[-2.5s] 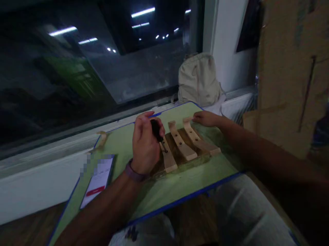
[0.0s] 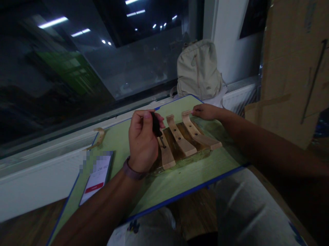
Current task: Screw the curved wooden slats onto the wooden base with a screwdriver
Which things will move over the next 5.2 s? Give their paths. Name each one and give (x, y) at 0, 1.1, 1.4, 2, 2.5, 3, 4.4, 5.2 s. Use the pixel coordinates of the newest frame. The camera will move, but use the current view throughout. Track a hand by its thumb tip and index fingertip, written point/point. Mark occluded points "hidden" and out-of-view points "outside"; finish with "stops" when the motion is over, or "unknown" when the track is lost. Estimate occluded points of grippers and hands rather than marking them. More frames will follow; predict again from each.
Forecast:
left hand: (150, 110)/(155, 114) (144, 108)/(154, 112) (153, 110)/(154, 115) (148, 110)/(156, 110) (148, 112)/(156, 109) (140, 109)/(149, 110) (144, 107)/(157, 111) (154, 108)/(157, 114)

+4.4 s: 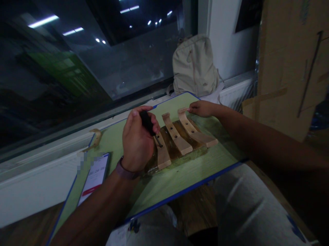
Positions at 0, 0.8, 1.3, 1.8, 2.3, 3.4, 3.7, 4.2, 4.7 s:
black-handled screwdriver: (149, 126) (152, 126) stops
left hand: (136, 105)/(150, 109) (146, 106)/(150, 112) (150, 111)/(150, 113) (154, 112)/(154, 108) (149, 110)/(152, 107) (151, 110)/(153, 111) (145, 110)/(155, 108) (152, 110)/(156, 104) (155, 115)/(156, 110)

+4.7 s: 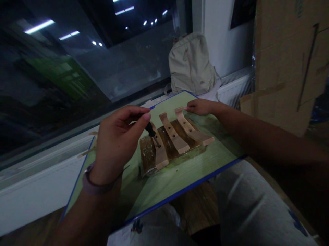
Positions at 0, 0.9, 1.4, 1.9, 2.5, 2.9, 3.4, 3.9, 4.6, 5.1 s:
left hand: (150, 115)/(152, 110) (154, 113)/(149, 111) (152, 114)/(151, 110) (150, 115)/(152, 107) (144, 113)/(144, 98) (150, 115)/(150, 105) (146, 115)/(150, 109) (140, 111)/(150, 108) (153, 114)/(152, 107) (152, 115)/(154, 110)

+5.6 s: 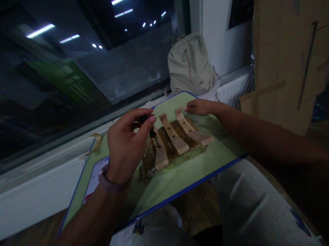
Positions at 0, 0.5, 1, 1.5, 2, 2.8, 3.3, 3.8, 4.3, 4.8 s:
black-handled screwdriver: (151, 130) (150, 130) (141, 133) (146, 132) (143, 134) (139, 131) (143, 132) stops
left hand: (154, 117)/(152, 111) (149, 115)/(155, 113) (133, 126)/(132, 120) (148, 117)/(142, 119) (143, 128)/(139, 119) (136, 126)/(138, 111) (139, 122)/(138, 115) (144, 125)/(140, 115) stops

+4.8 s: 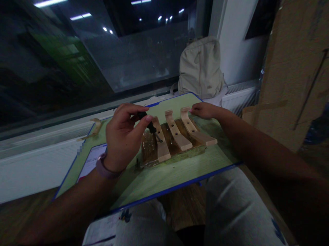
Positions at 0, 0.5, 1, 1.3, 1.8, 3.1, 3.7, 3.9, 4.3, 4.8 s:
left hand: (153, 118)/(149, 109) (151, 117)/(148, 107) (149, 116)/(148, 103) (154, 119)/(149, 108) (152, 117)/(148, 109) (155, 119)/(146, 102) (150, 116)/(149, 103) (155, 119)/(149, 109) (149, 117)/(150, 105) (152, 118)/(153, 109)

